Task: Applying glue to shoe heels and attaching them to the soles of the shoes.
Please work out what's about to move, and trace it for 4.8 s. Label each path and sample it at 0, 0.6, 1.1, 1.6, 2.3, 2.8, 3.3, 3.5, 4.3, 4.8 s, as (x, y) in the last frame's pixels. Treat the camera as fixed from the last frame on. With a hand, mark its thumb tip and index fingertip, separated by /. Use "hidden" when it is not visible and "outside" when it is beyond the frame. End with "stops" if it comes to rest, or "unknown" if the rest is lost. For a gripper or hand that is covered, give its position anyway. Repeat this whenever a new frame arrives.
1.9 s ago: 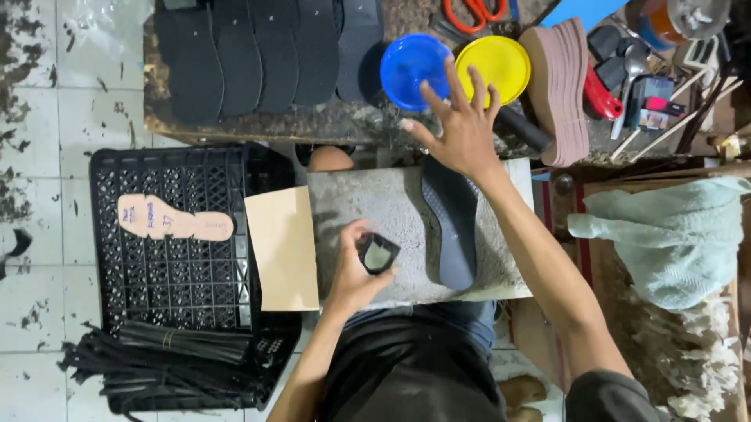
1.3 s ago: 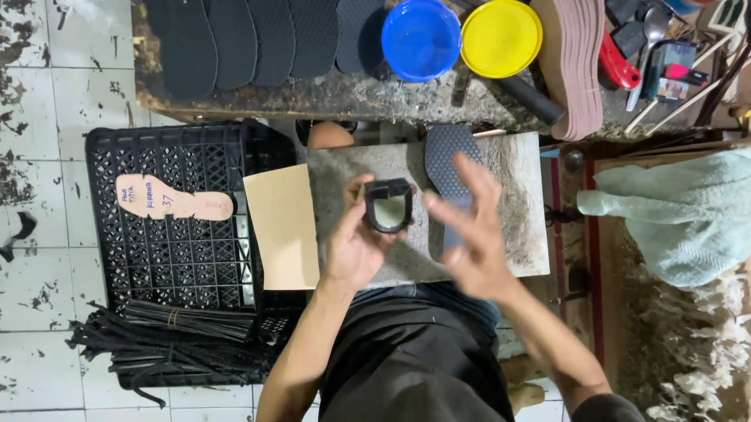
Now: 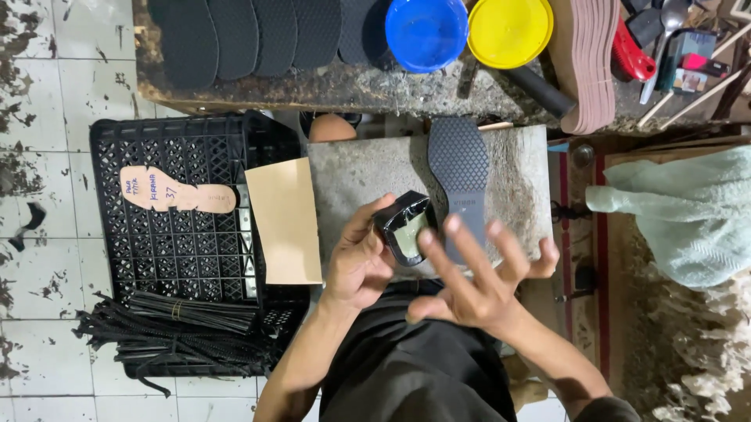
black block heel: (407, 227) (417, 237) (414, 239) (418, 248) (420, 236) (433, 263) (502, 215) (503, 212) (458, 231) (444, 240)
black textured rubber sole: (460, 183) (460, 183) (460, 183) (460, 183) (460, 183) (460, 183) (468, 179) (458, 183) (425, 278) (432, 280)
left hand: (380, 238)/(389, 201) (386, 233)/(404, 203) (381, 225)/(408, 203) (384, 234)/(410, 209) (387, 222)/(419, 203) (428, 256)/(448, 199) (481, 246)/(443, 238) (453, 251)/(428, 246) (407, 233)/(430, 227) (410, 241)/(432, 232)
right hand: (406, 317)/(419, 233) (407, 321)/(410, 234) (413, 320)/(416, 251) (416, 323)/(426, 246) (424, 334)/(412, 265) (457, 265)/(435, 202) (537, 226)/(523, 156) (541, 218)/(530, 152) (460, 260)/(507, 184) (434, 269)/(530, 231)

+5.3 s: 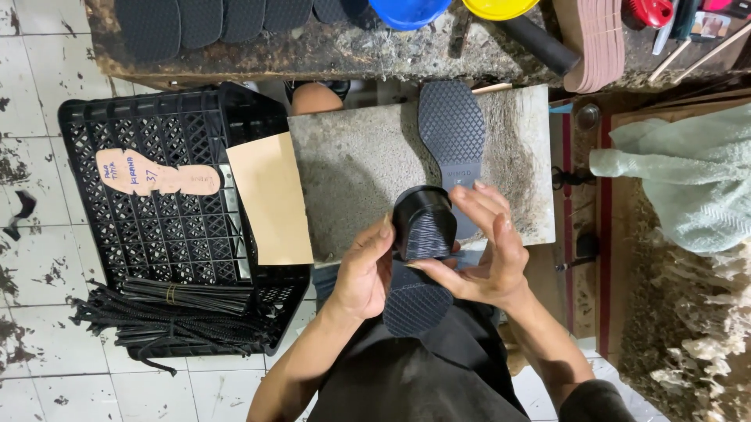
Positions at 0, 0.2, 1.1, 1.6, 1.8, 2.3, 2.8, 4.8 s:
black block heel: (425, 225) (423, 228) (424, 215) (418, 181) (418, 180) (419, 181) (422, 189) hidden
black textured rubber sole: (418, 267) (418, 267) (418, 255) (420, 242) (421, 238) (423, 242) (420, 240) hidden
left hand: (395, 226)/(419, 214) (392, 228)/(415, 216) (394, 214)/(417, 209) (415, 199)/(410, 184) (415, 197)/(410, 183) (416, 195)/(410, 184) (419, 216)/(413, 196) unknown
right hand: (417, 255)/(509, 214) (422, 260)/(506, 222) (447, 242)/(483, 155) (451, 193)/(459, 138) (442, 197)/(457, 135) (440, 195)/(460, 130) (435, 214)/(458, 136) unknown

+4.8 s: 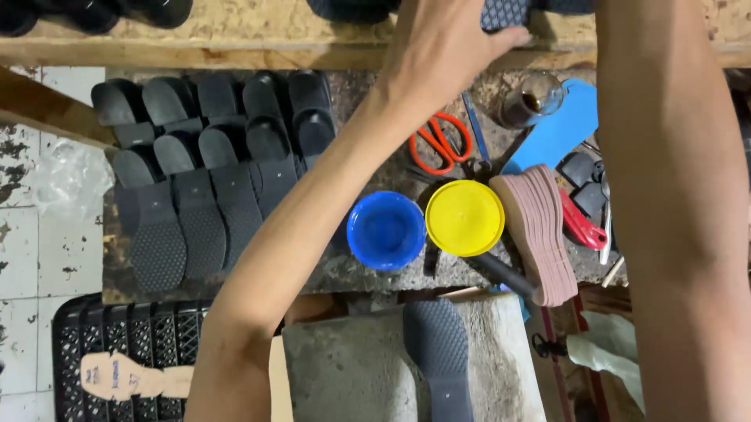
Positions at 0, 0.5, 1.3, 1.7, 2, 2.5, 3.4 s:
stack of black rubber soles: (441, 369) (441, 369) (440, 384) (438, 388) (437, 413) (388, 409) outside

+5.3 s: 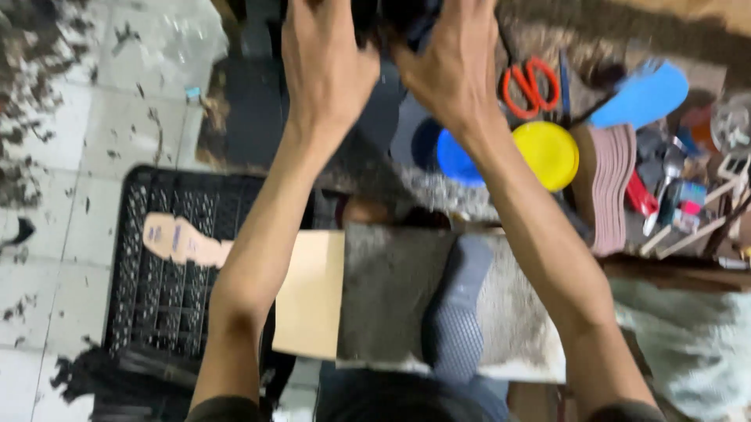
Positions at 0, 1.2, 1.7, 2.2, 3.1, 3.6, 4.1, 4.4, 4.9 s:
black block heel: hidden hidden hidden hidden (372, 386) (404, 361) (448, 336) (451, 226) (446, 226)
black heel with greenish inside: hidden hidden hidden hidden hidden (378, 369) (400, 353) stops

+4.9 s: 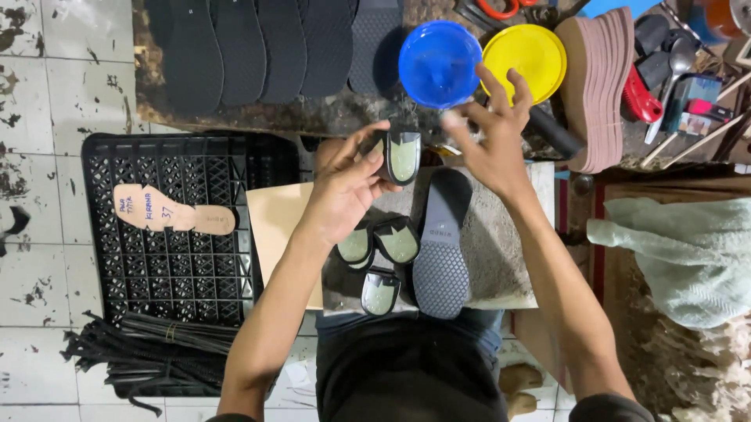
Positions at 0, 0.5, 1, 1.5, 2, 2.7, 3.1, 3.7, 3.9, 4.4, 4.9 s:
black block heel: (401, 156) (431, 241) (440, 269) (440, 272) (396, 214) (438, 274) (448, 289) (442, 304) (441, 304) (442, 304) (468, 354)
left hand: (379, 159)/(385, 127) (406, 270)/(404, 231) (412, 289)/(415, 249) (412, 287)/(414, 248) (366, 221)/(373, 179) (406, 266)/(427, 228) (418, 287)/(438, 248) (408, 293)/(433, 255) (406, 294)/(429, 255) (411, 302)/(431, 260) (450, 364)/(450, 295)
right hand: (445, 123)/(449, 124) (435, 326)/(440, 236) (440, 359)/(445, 272) (447, 349)/(460, 250) (417, 107)/(434, 69) (436, 362)/(434, 277) (458, 397)/(448, 324) (469, 396)/(454, 334) (445, 392)/(462, 327) (460, 397)/(475, 312) (501, 370)/(455, 286)

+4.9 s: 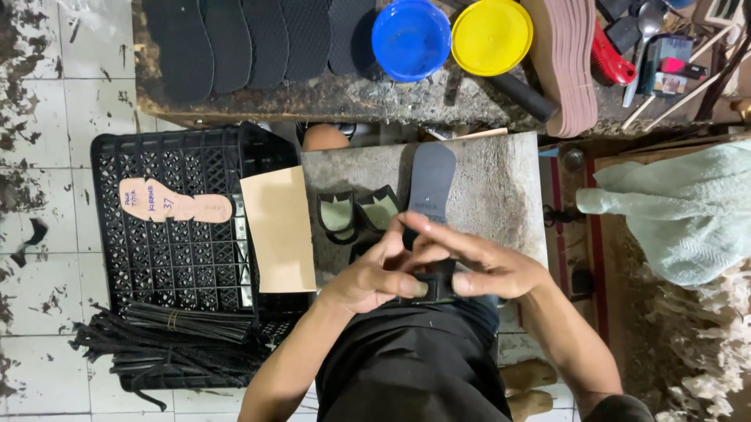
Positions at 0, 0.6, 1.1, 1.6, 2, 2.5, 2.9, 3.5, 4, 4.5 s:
black textured rubber sole: hidden (431, 200) (433, 196) (416, 263) (421, 274) (422, 271) (426, 275) (423, 269) (429, 259) (426, 253)
black block heel: (432, 277) (491, 202) (522, 200) (458, 225) (438, 231) (437, 225) (433, 233) (425, 227) (432, 222) (423, 200)
left hand: (419, 293)/(418, 230) (458, 247)/(440, 220) (468, 225)/(454, 189) (399, 218)/(418, 195) (401, 236)/(426, 213) (401, 232)/(427, 214) (400, 239)/(427, 222) (397, 232)/(423, 209) (433, 249)/(427, 215) (421, 214)/(415, 202)
right hand: (458, 280)/(413, 207) (530, 209)/(520, 132) (564, 217)/(563, 133) (460, 269)/(532, 185) (432, 263)/(504, 212) (430, 258)/(497, 206) (432, 267)/(502, 224) (462, 260)/(510, 183) (451, 245)/(481, 173) (447, 219)/(461, 160)

